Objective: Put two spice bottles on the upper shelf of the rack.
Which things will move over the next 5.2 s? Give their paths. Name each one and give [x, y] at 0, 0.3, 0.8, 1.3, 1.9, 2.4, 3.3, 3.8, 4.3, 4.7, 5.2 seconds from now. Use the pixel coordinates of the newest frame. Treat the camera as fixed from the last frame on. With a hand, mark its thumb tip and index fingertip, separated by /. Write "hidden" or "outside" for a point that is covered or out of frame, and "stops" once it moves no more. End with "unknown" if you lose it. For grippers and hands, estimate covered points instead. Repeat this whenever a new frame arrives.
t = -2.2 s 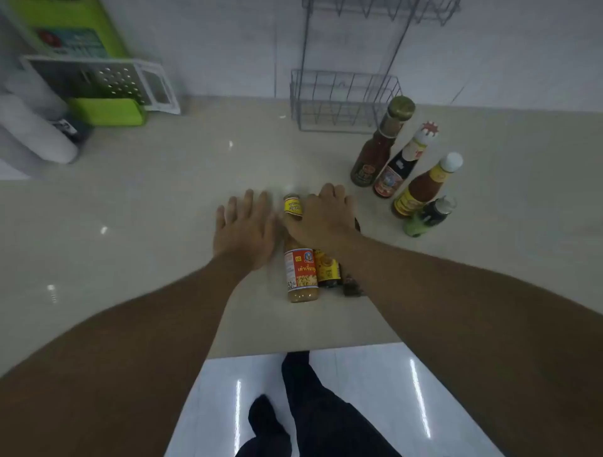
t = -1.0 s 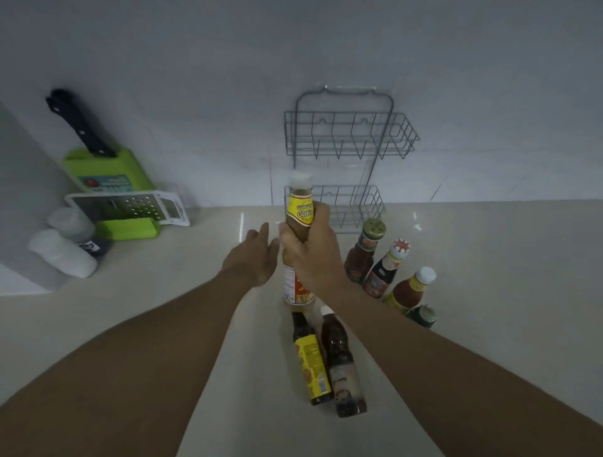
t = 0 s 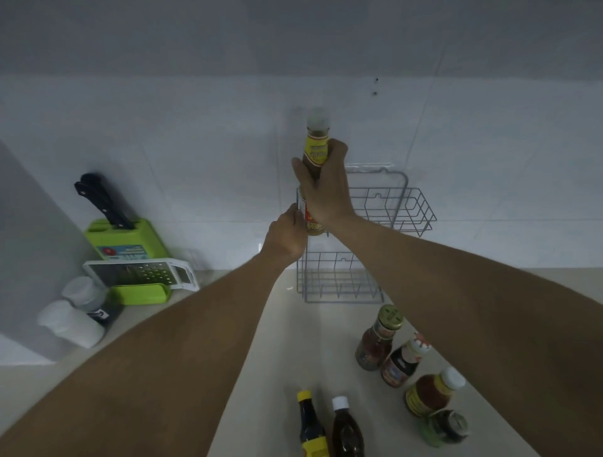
Maggi bottle with yellow cap: [312, 432] [312, 432] [312, 432] [312, 432] outside [311, 414] [348, 164] [348, 186] stops
left hand: [297, 209]/[306, 218] [298, 209]/[307, 211] [301, 209]/[308, 207] [300, 246]/[285, 228] [291, 405]/[280, 374] [289, 395]/[285, 357] [307, 213]/[306, 201] [308, 216]/[305, 202] [311, 217]/[306, 201] [312, 217]/[305, 201] [308, 313]/[292, 287]
right hand: [296, 161]/[319, 149] [296, 202]/[316, 176] [301, 217]/[317, 188] [312, 219]/[338, 195] [293, 431]/[323, 419] [294, 399]/[310, 397] [336, 160]/[346, 150] [332, 205]/[343, 179] [331, 224]/[332, 193] [334, 227]/[325, 202] [321, 305]/[328, 281]

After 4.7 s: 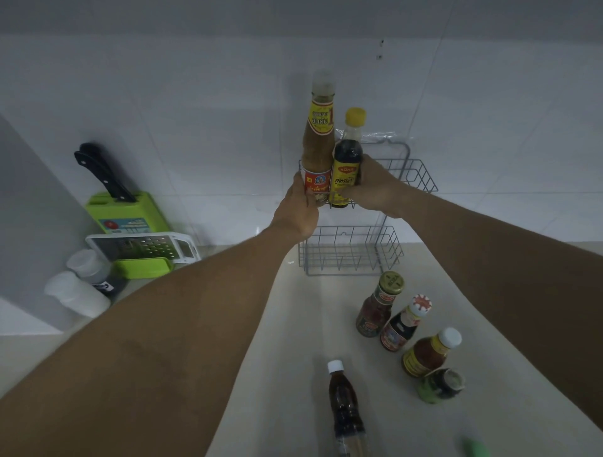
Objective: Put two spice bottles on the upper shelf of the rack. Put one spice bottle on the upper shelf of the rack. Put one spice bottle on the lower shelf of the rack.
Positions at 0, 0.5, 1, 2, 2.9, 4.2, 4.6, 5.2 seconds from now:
dark brown plastic bottle with white cap: [346, 415] [346, 415] [344, 425] [386, 144] [375, 158] stops
red sauce bottle with gold cap: [378, 305] [378, 305] [378, 305] [378, 305] [378, 305] [379, 305] [365, 306] [337, 310]
left hand: [315, 187]/[307, 172] [311, 282]/[294, 257] [316, 379]/[306, 347] [311, 190]/[298, 169] [311, 185]/[307, 172] [378, 328]/[378, 296] [383, 314]/[373, 305] [359, 307]/[353, 307]
right hand: [337, 196]/[327, 172] [325, 270]/[331, 249] [323, 402]/[348, 387] [383, 138]/[399, 112] [360, 164]/[365, 151] [374, 294]/[376, 275] [360, 275]/[371, 274] [333, 251]/[359, 267]

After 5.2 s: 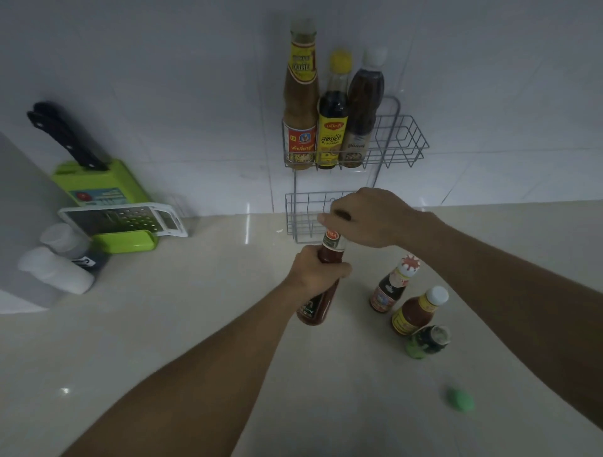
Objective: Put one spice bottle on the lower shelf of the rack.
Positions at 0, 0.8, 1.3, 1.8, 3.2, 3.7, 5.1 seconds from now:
red sauce bottle with gold cap: [325, 273] [328, 277] [326, 237] [317, 192] [299, 203] stops
dark sauce bottle with red-and-white cap: [393, 285] [393, 285] [393, 285] [393, 285] [393, 285] [392, 290] [347, 251]
left hand: [348, 270]/[341, 270] [346, 274]/[338, 277] [346, 248]/[335, 238] [293, 233]/[278, 218] [354, 277]/[349, 252] [403, 307]/[396, 287] [363, 258]/[357, 254]
right hand: [319, 213]/[347, 229] [331, 223]/[348, 237] [315, 230]/[319, 217] [312, 198]/[314, 185] [336, 210]/[348, 218] [385, 267]/[392, 264] [356, 196]/[370, 210]

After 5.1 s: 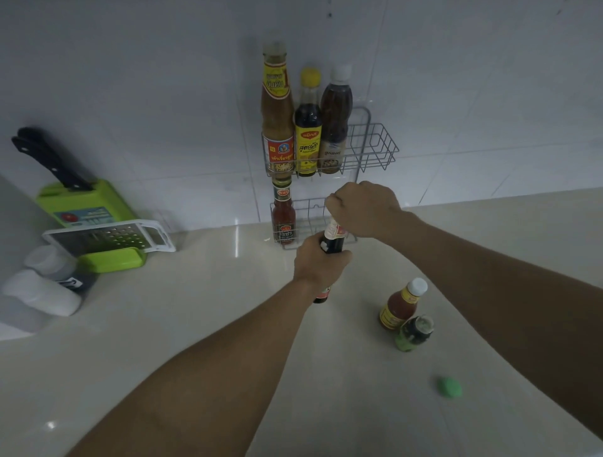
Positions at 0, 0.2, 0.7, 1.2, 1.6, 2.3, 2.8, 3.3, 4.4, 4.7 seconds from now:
dark sauce bottle with red-and-white cap: [330, 250] [327, 257] [324, 239] [315, 199] [309, 206] [305, 210] stops
orange chili sauce bottle with yellow label: [401, 305] [401, 305] [401, 305] [401, 305] [401, 305] [401, 305] [401, 305] [400, 306] [335, 260] [332, 264]
left hand: [346, 257]/[340, 253] [341, 264]/[335, 259] [346, 243]/[329, 234] [314, 245]/[296, 225] [297, 244]/[286, 223] [299, 248]/[287, 223] [328, 259]/[316, 237] [403, 324]/[396, 293] [354, 276]/[344, 263] [350, 282]/[344, 267]
right hand: [335, 199]/[348, 210] [334, 212]/[344, 220] [311, 237]/[314, 236] [309, 201]/[313, 193] [307, 206]/[311, 196] [301, 219]/[307, 203] [330, 215]/[338, 193] [394, 300]/[399, 294] [342, 206]/[356, 215] [337, 204]/[355, 220]

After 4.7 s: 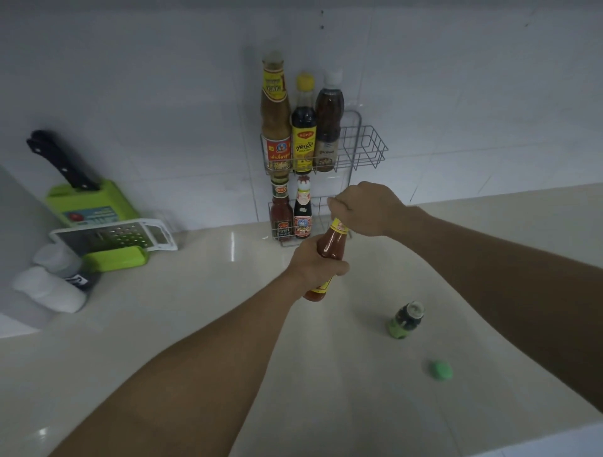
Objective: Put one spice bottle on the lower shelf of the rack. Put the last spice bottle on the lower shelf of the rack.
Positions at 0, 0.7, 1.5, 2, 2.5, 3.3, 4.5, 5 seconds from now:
orange chili sauce bottle with yellow label: [328, 253] [331, 264] [334, 206] [323, 199] [321, 206] stops
small dark bottle with green label: [405, 320] [405, 320] [405, 320] [405, 320] [405, 320] [405, 320] [351, 262] [329, 247]
green bottle cap: [442, 370] [442, 370] [442, 370] [442, 370] [442, 370] [442, 370] [375, 245] [339, 220]
left hand: [345, 270]/[339, 257] [348, 279]/[340, 266] [311, 235]/[300, 227] [302, 227]/[285, 224] [299, 237]/[279, 222] [378, 305]/[371, 267] [360, 282]/[357, 270] [337, 265]/[332, 251]
right hand: [331, 197]/[348, 212] [336, 210]/[354, 223] [329, 200]/[333, 196] [319, 198]/[322, 192] [314, 206]/[319, 201] [394, 245]/[395, 233] [365, 240]/[360, 235] [331, 229]/[330, 224]

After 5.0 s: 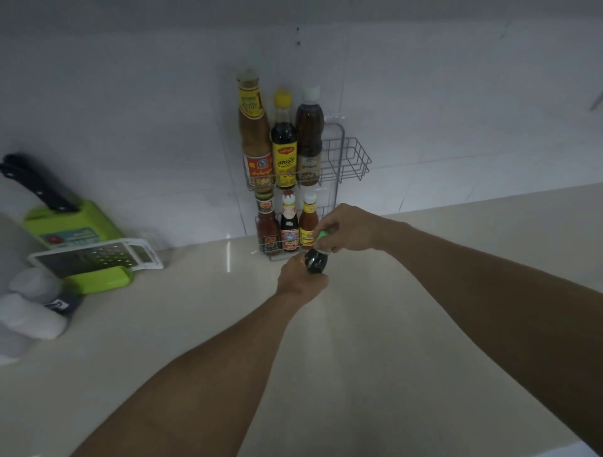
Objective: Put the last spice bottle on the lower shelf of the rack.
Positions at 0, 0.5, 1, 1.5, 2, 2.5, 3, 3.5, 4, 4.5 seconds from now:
small dark bottle with green label: [315, 263] [307, 257] [312, 252] [311, 259] [316, 258] [316, 256] [316, 248] [322, 252] [335, 213] [326, 225]
green bottle cap: [323, 236] [314, 239] [320, 236] [321, 229] [322, 221] [324, 222] [325, 222] [329, 232] [338, 199] [328, 211]
left hand: [323, 281]/[319, 266] [318, 275]/[315, 261] [319, 267]/[315, 254] [321, 281]/[319, 266] [324, 278]/[324, 268] [325, 279]/[325, 266] [328, 265]/[325, 255] [331, 270]/[320, 252] [303, 247]/[259, 232] [292, 249]/[267, 233]
right hand: [315, 245]/[315, 239] [303, 233]/[320, 241] [313, 215]/[322, 223] [299, 228]/[327, 239] [300, 217]/[327, 232] [312, 216]/[331, 227] [311, 223]/[326, 230] [310, 246]/[317, 239] [325, 211]/[334, 200] [320, 225]/[326, 217]

